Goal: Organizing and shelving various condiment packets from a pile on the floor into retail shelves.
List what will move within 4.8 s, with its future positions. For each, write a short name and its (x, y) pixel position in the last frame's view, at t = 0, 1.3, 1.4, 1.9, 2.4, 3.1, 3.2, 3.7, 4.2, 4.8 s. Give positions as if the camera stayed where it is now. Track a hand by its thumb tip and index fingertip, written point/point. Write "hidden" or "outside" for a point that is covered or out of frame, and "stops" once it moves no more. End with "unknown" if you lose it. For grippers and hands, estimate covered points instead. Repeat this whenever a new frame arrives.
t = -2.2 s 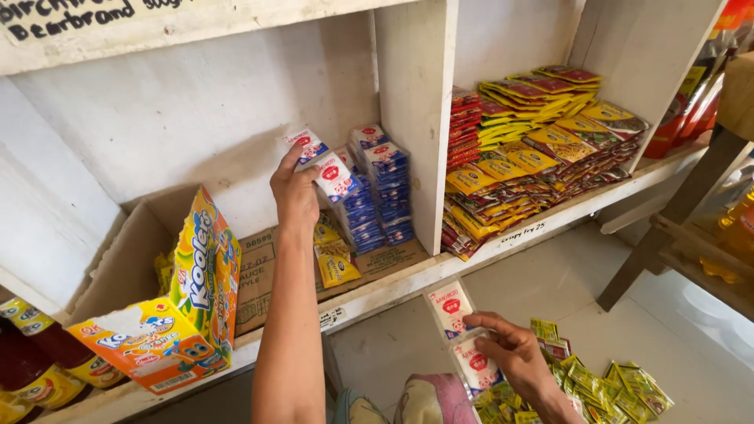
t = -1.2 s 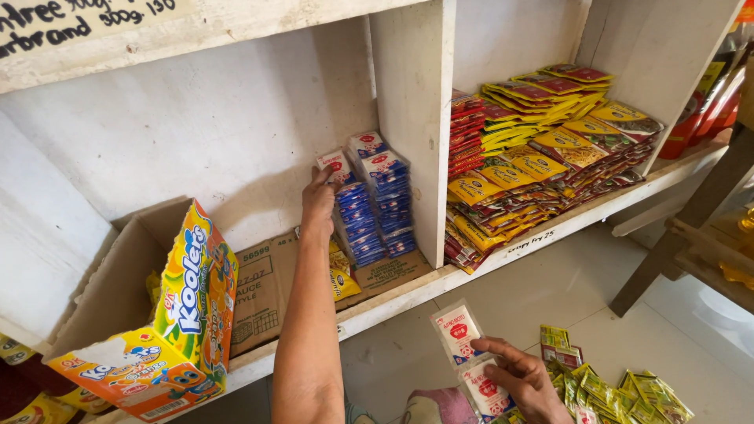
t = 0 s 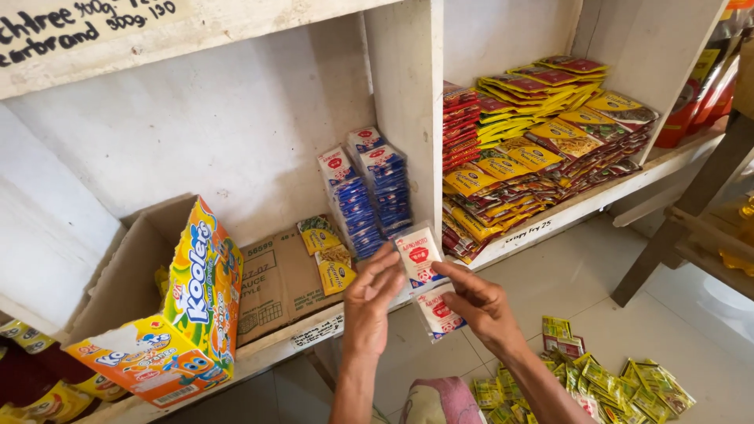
white and blue twin sachet: (429, 284) (323, 161) (324, 161) (337, 170) (337, 176) (341, 175) (343, 175) (345, 174) (347, 178) (341, 179)
left hand: (398, 278)/(393, 258) (318, 173)/(304, 140) (321, 174)/(306, 143) (332, 175)/(327, 166) (347, 177)/(354, 178) (328, 179)/(312, 153) (329, 179)/(311, 153) (332, 175)/(323, 156) (335, 172)/(334, 162) (337, 166)/(325, 156)
right hand: (445, 300)/(437, 267) (358, 186)/(347, 176) (359, 186)/(345, 175) (366, 210)/(351, 194) (423, 304)/(411, 293) (455, 311)/(450, 301) (455, 311)/(450, 301) (453, 317)/(449, 308) (453, 321)/(449, 313) (451, 327)/(447, 319)

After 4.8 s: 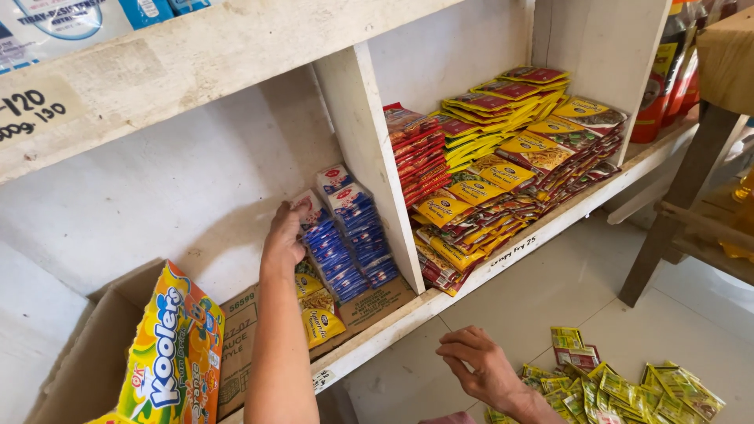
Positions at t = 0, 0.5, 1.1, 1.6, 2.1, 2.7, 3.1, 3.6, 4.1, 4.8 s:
left hand: (311, 205)/(299, 195) (302, 193)/(288, 197) (298, 195)/(293, 196) (299, 217)/(275, 210) (438, 313)/(394, 284) (490, 346)/(458, 311) (512, 358)/(484, 319) (510, 374)/(485, 345) (515, 373)/(497, 349) (532, 382)/(520, 365)
right hand: (447, 360)/(442, 352) (455, 365)/(449, 357) (466, 377)/(464, 374) (512, 413)/(512, 411) outside outside outside outside outside outside/(601, 422)

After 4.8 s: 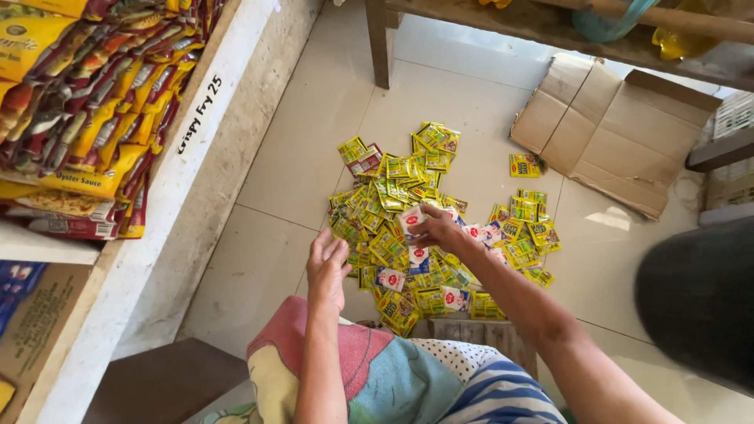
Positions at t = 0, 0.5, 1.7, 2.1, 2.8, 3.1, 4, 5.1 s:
white and blue twin sachet: (416, 237) (354, 257) (283, 268) (228, 320) outside outside outside outside
white and blue twin sachet: hidden hidden (355, 241) (343, 260) (332, 253) (338, 245) (333, 239) (219, 301)
left hand: (343, 240)/(329, 228) (352, 250)/(347, 227) (282, 266)/(283, 247) (219, 316)/(179, 295) outside outside outside outside
right hand: (409, 229)/(409, 217) (406, 226)/(402, 221) (352, 238)/(349, 234) (333, 252)/(323, 217) (334, 251)/(313, 239) (344, 244)/(324, 231) (343, 244)/(321, 233) (232, 301)/(195, 283)

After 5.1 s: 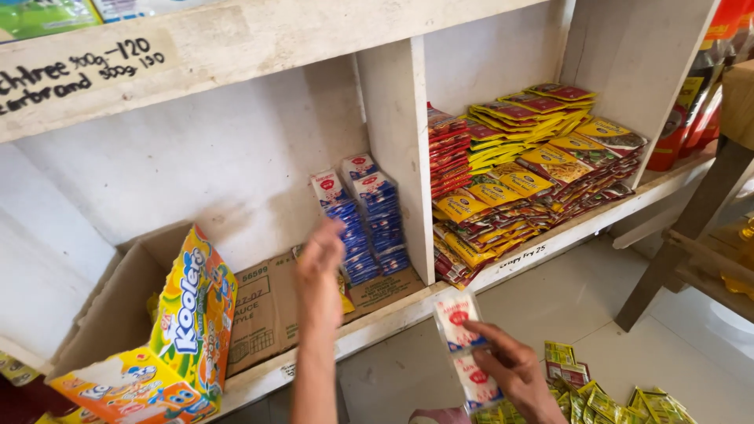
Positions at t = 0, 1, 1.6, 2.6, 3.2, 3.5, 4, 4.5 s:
white and blue twin sachet: (469, 351) (379, 339) (341, 262) (333, 182) (333, 191) (327, 195) stops
left hand: (342, 243)/(332, 222) (349, 341)/(349, 320) (337, 283)/(319, 256) (300, 172)/(322, 172) (305, 166)/(340, 184) (324, 165)/(348, 195) (308, 156)/(327, 176) (344, 200)/(353, 184)
right hand: (476, 359)/(467, 329) (403, 364)/(386, 336) (380, 306)/(374, 293) (357, 202)/(343, 194) (393, 284)/(376, 269) (434, 331)/(424, 320) (493, 371)/(489, 359) outside

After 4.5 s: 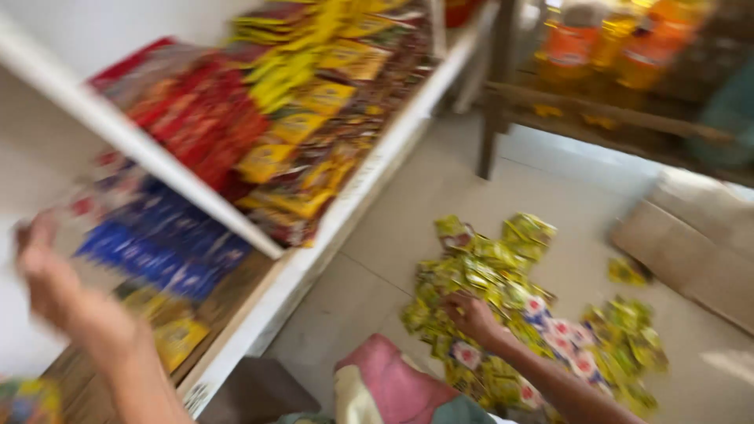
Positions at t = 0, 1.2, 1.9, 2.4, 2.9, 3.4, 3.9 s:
white and blue twin sachet: hidden (525, 356) (499, 336) (428, 320) (423, 311) (422, 306) (412, 290)
white and blue twin sachet: hidden hidden hidden (539, 355) (525, 364) (491, 323) (471, 297)
left hand: (40, 257)/(60, 220) (418, 304)/(402, 293) (432, 309)/(423, 299) (429, 316)/(426, 300) (424, 310)/(418, 292) (422, 307)/(415, 286) (404, 292)/(400, 279)
right hand: (448, 309)/(443, 305) (526, 367)/(531, 354) (493, 343)/(500, 346) (475, 326)/(472, 326) (512, 357)/(523, 358) (489, 314)/(492, 308) (470, 289)/(469, 285)

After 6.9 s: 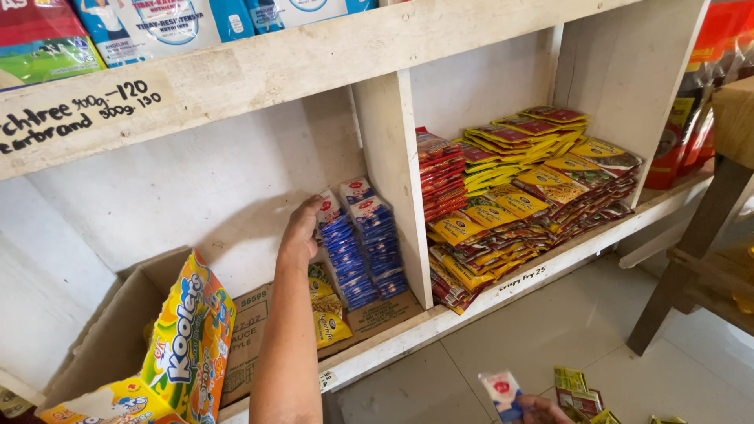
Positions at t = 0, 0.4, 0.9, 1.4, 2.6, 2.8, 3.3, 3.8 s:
white and blue twin sachet: (510, 406) (457, 327) (396, 344) (353, 351) (329, 209) (336, 213) stops
left hand: (320, 198)/(321, 195) (350, 264)/(346, 243) (393, 356)/(382, 329) (350, 370)/(339, 346) (308, 195)/(325, 209) (316, 195)/(332, 208) (318, 187)/(335, 202) (314, 185)/(331, 198)
right hand: (555, 408)/(518, 398) (468, 346)/(461, 321) (429, 369)/(420, 334) (409, 375)/(398, 364) (361, 227)/(347, 215) (373, 258)/(355, 241) (455, 377)/(449, 364) outside

